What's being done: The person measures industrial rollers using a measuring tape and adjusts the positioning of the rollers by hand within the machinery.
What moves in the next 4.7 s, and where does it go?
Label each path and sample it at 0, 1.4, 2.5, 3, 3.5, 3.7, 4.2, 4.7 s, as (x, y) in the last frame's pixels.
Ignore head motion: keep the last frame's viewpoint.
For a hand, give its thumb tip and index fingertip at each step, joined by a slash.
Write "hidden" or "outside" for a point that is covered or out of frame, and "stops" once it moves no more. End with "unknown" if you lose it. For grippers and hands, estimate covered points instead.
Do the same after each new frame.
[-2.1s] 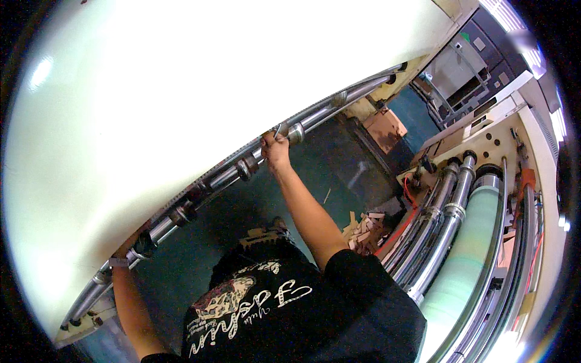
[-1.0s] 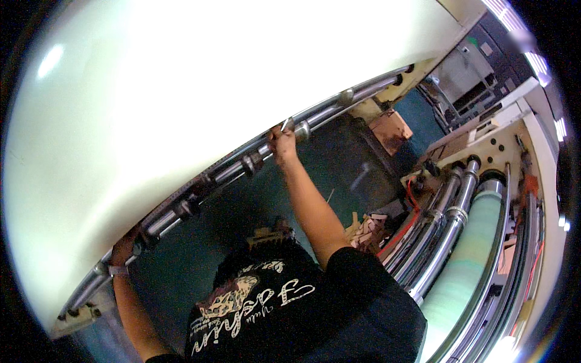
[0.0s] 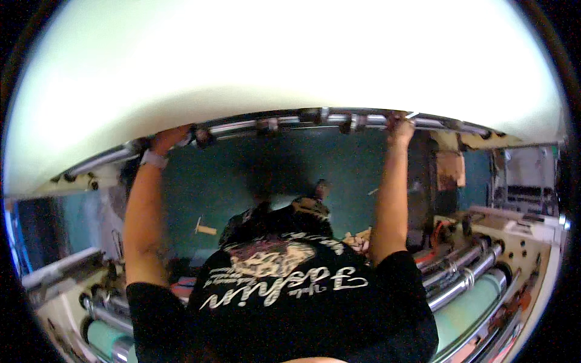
left hand: (187, 122)/(185, 114) (174, 126)/(174, 118) (199, 116)/(196, 108) (202, 117)/(199, 115) stops
right hand: (402, 107)/(400, 114) (398, 106)/(391, 111) (299, 112)/(285, 115) (291, 114)/(278, 115) (284, 115)/(270, 116) stops

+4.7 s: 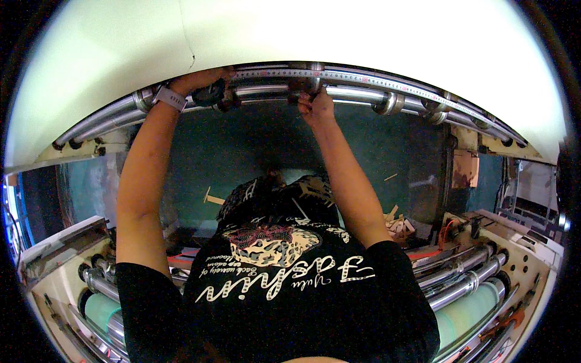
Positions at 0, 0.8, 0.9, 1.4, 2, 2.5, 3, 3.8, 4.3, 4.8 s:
green tape measure: (209, 93) (206, 94) (207, 93) (206, 94) (207, 92) (207, 91) (223, 102) (195, 200) (199, 207) (200, 212)
silver hex key: hidden hidden hidden (302, 114) (302, 113) (301, 113) (339, 135) (314, 91) (314, 87) (320, 88)
left hand: (232, 75)/(232, 72) (232, 73)/(229, 67) (231, 74)/(228, 67) (230, 77)/(228, 74) (230, 76)/(233, 72) (229, 75)/(230, 75) (244, 93)/(237, 83) (213, 182)/(201, 194) (212, 194)/(205, 196) (208, 200)/(205, 202)
right hand: (321, 85)/(307, 84) (320, 82)/(306, 84) (319, 83)/(307, 85) (318, 81)/(305, 80) (318, 81)/(304, 81) (315, 81)/(304, 80) (337, 138)/(338, 134) (331, 95)/(324, 90) (327, 85)/(324, 78) (313, 80)/(316, 69)

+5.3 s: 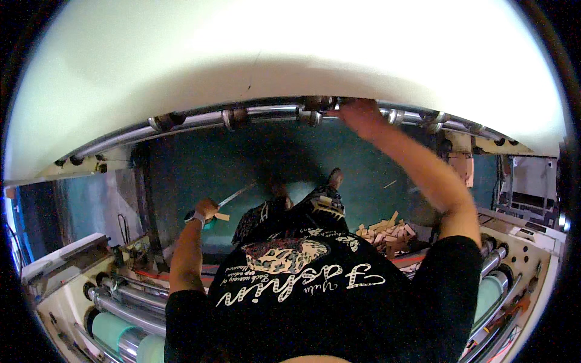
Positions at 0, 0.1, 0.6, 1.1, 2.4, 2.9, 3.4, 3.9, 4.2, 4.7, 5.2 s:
green tape measure: (209, 222) (211, 223) (212, 239) (219, 207) (260, 184) (274, 155) (287, 145) (281, 134) (276, 133) (304, 134) (288, 142)
silver hex key: (334, 108) (324, 112) (277, 131) (300, 124) (449, 166) (448, 157) (446, 144) (464, 131) hidden hidden hidden
left hand: (218, 211)/(214, 214) (218, 211)/(214, 213) (218, 224)/(214, 229) (229, 192)/(227, 199) (276, 174)/(272, 174) (283, 148)/(279, 146) (283, 141)/(282, 138) (258, 113)/(257, 109) (262, 108)/(257, 108) (225, 109)/(219, 108) (218, 118)/(214, 116)
right hand: (333, 116)/(337, 106) (323, 123)/(326, 119) (293, 110)/(285, 115) (284, 129)/(275, 133) (439, 158)/(436, 160) (442, 150)/(436, 149) (440, 139)/(436, 137) (461, 125)/(458, 122) (466, 127)/(463, 123) (478, 130)/(475, 127) (470, 115)/(474, 118)

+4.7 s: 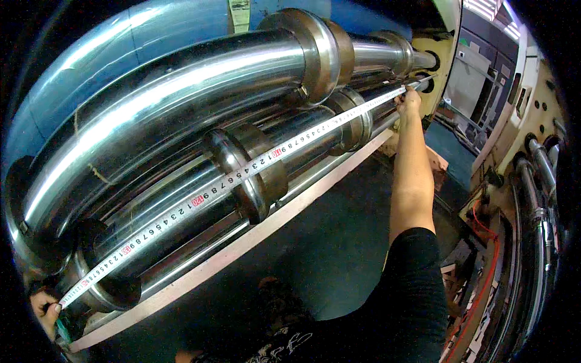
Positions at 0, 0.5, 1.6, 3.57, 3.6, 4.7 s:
green tape measure: (65, 325) hidden hidden (68, 309) (65, 314) (69, 336)
right hand: (407, 85)/(401, 85) (383, 82)/(390, 81) (389, 86)/(382, 89) (406, 95)/(401, 98) (403, 94)/(397, 97) (393, 90)/(387, 92)

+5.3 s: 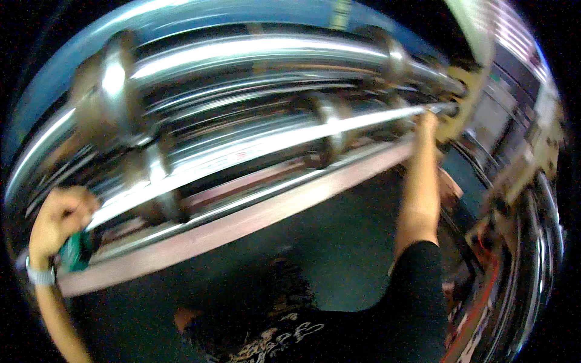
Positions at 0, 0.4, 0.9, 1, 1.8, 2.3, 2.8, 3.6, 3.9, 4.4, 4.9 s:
green tape measure: (76, 250) (100, 237) (103, 230) (102, 232) (93, 244) (103, 281) (136, 297) (167, 272) (167, 272) (163, 272) (173, 271)
silver hex key: hidden hidden hidden hidden hidden hidden hidden (407, 144) (402, 138) (398, 138) (408, 127)
left hand: (90, 219)/(84, 220) (93, 218)/(91, 221) (96, 216)/(92, 219) (96, 216)/(93, 219) (97, 225)/(98, 226) (125, 264)/(123, 272) (158, 273)/(152, 267) (174, 240)/(171, 235) (173, 241)/(169, 240) (169, 239)/(164, 239) (177, 239)/(173, 237)
right hand: (425, 105)/(420, 109) (439, 106)/(434, 108) (440, 107)/(434, 109) (438, 108)/(432, 110) (436, 108)/(430, 112) (442, 124)/(438, 131) (405, 125)/(398, 136) (406, 146)/(398, 149) (402, 142)/(393, 143) (396, 137)/(384, 143) (411, 133)/(413, 134)

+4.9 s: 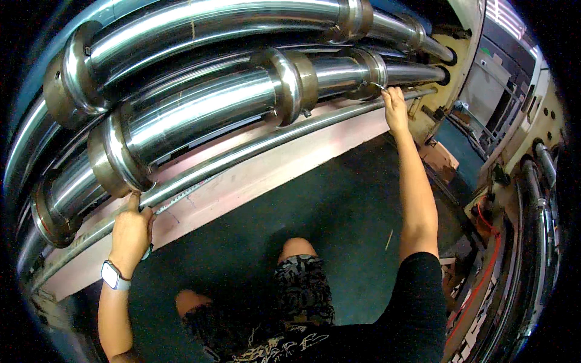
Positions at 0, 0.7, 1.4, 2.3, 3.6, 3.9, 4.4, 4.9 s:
silver hex key: (379, 87) (363, 43) (353, 43) (352, 33) (357, 44) (357, 44) (360, 36) (357, 43)
right hand: (383, 93)/(385, 94) (359, 53)/(344, 62) (351, 46)/(330, 59) (353, 34)/(332, 41) (372, 55)/(368, 49) (366, 51)/(365, 51) (364, 39)/(366, 39) (364, 51)/(370, 52)

